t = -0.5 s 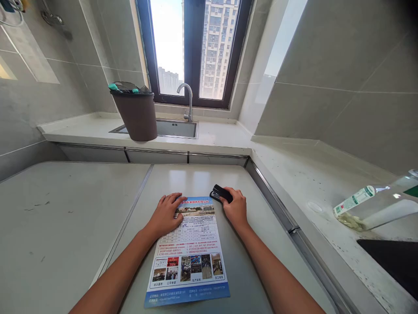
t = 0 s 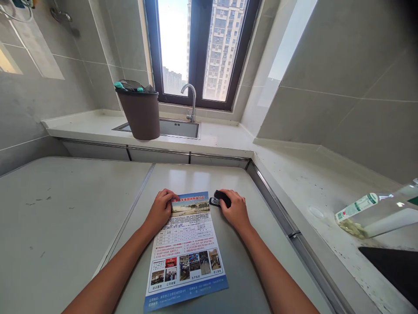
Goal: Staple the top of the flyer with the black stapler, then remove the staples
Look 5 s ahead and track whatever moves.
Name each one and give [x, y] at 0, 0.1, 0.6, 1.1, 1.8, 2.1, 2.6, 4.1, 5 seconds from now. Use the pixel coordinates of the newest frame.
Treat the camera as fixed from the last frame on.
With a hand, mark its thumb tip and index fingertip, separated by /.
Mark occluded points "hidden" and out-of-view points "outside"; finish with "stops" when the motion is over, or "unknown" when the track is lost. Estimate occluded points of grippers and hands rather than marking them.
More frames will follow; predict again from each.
black stapler: [221, 199] [219, 203] [212, 215] [210, 218] [212, 217] [212, 217] [211, 219] [213, 219] [194, 216]
left hand: [170, 200]/[181, 200] [170, 200]/[180, 199] [170, 200]/[180, 200] [169, 201]/[181, 200] [169, 202]/[180, 202] [170, 201]/[180, 202] [169, 202]/[180, 202] [170, 202]/[181, 202] [171, 197]/[175, 194]
right hand: [223, 199]/[219, 192] [222, 196]/[220, 201] [212, 206]/[214, 216] [212, 210]/[214, 220] [213, 209]/[216, 219] [214, 207]/[216, 218] [212, 209]/[215, 219] [212, 204]/[212, 213] [195, 220]/[197, 217]

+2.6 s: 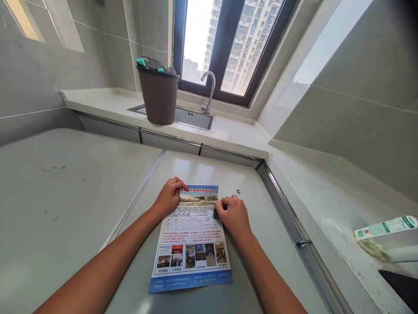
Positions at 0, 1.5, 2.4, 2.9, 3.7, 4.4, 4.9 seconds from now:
black stapler: [217, 212] [221, 213] [202, 206] [208, 218] [233, 222] stops
blue and white flyer: [193, 235] [193, 234] [192, 239] [205, 240] [230, 239] stops
left hand: [178, 188]/[189, 191] [179, 189]/[190, 190] [180, 185]/[184, 182] [175, 185]/[180, 182] [174, 185]/[178, 184] [174, 186]/[179, 185] [169, 186]/[162, 187]
right hand: [221, 202]/[223, 213] [222, 198]/[221, 207] [204, 210]/[206, 208] [210, 223]/[211, 220] [250, 189]/[254, 201] [234, 193]/[233, 193] [232, 196]/[233, 190]

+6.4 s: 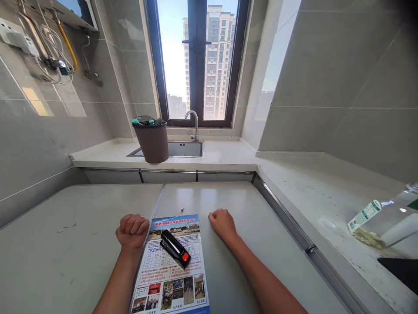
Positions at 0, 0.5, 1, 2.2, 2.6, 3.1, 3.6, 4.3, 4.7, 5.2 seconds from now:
black stapler: [175, 248] [175, 248] [175, 248] [202, 239] [208, 240] [213, 231] [214, 232] [214, 230] [211, 228] [222, 219]
blue and white flyer: [173, 266] [173, 266] [173, 266] [202, 261] [213, 260] [215, 264] stops
left hand: [130, 227]/[126, 234] [131, 228]/[128, 233] [137, 227]/[132, 232] [180, 233]/[175, 235] [193, 231]/[197, 235] [202, 244]/[200, 235] [200, 240]/[198, 236] [197, 225]/[198, 227] [191, 217]/[198, 220] [186, 220]/[189, 208]
right hand: [212, 214]/[217, 223] [238, 216]/[252, 224] [232, 224]/[247, 228] [210, 253]/[210, 247] [215, 249]/[212, 241] [218, 233]/[214, 225] [230, 223]/[235, 235] [219, 234]/[215, 228] [221, 229]/[211, 229] [223, 224]/[221, 216]

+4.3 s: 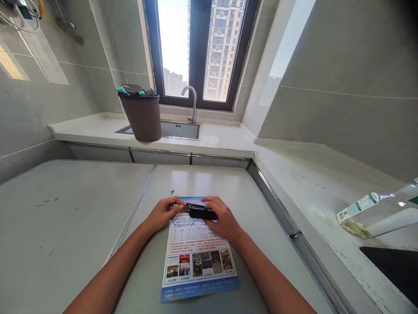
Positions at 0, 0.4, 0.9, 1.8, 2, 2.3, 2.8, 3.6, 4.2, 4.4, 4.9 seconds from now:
black stapler: [202, 212] [199, 210] [211, 202] [204, 210] [201, 209] [201, 208] [206, 211] stops
small staple strips: [172, 192] [172, 192] [172, 192] [172, 192] [172, 192] [172, 192] [172, 192] [207, 191] [230, 190] stops
left hand: [184, 206]/[185, 209] [179, 199]/[186, 202] [173, 201]/[177, 190] [192, 214]/[198, 211] [194, 220]/[197, 220] [196, 224]/[194, 223] [169, 193]/[166, 203] [169, 199]/[171, 198] [171, 196]/[175, 198] [172, 195]/[174, 198] [176, 198]/[182, 194]
right hand: [206, 217]/[202, 211] [208, 212]/[198, 211] [211, 207]/[210, 199] [203, 215]/[198, 207] [197, 224]/[189, 214] [198, 223]/[188, 217] [231, 196]/[226, 197] [235, 201]/[229, 194] [235, 201]/[229, 191] [235, 201]/[229, 191] [232, 194]/[227, 189]

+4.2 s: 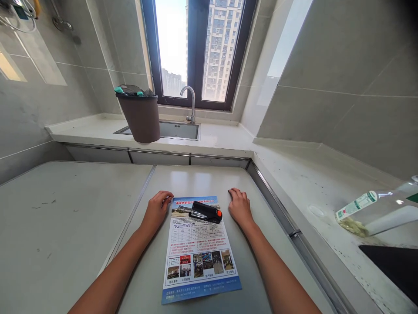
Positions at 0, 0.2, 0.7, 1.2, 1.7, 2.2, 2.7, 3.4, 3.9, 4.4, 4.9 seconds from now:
black stapler: [206, 212] [206, 212] [206, 212] [201, 212] [201, 213] [201, 211] [202, 220] [226, 195] [226, 210] [222, 216] [221, 216]
blue and white flyer: [199, 245] [199, 245] [199, 245] [199, 245] [199, 245] [199, 245] [199, 245] [193, 247] [190, 239] stops
left hand: [171, 197]/[174, 199] [172, 196]/[174, 199] [176, 199]/[182, 195] [186, 212]/[189, 209] [185, 211]/[191, 209] [179, 210]/[182, 209] [190, 218]/[191, 217] [178, 201]/[179, 204] [173, 196]/[172, 198] stops
right hand: [235, 201]/[229, 191] [235, 201]/[229, 192] [232, 195]/[227, 190] [202, 217]/[196, 203] unknown

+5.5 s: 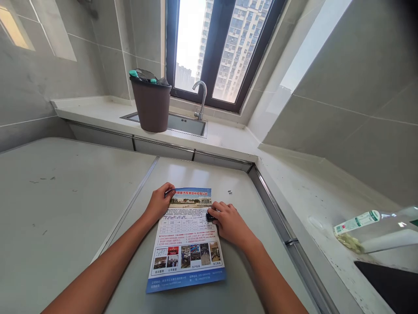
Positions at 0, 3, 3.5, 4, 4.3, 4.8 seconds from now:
black stapler: [213, 216] [231, 228] stops
blue and white flyer: [189, 236] [232, 235] stops
right hand: [218, 220]/[208, 216] [251, 201]/[252, 209] [250, 201]/[250, 208] stops

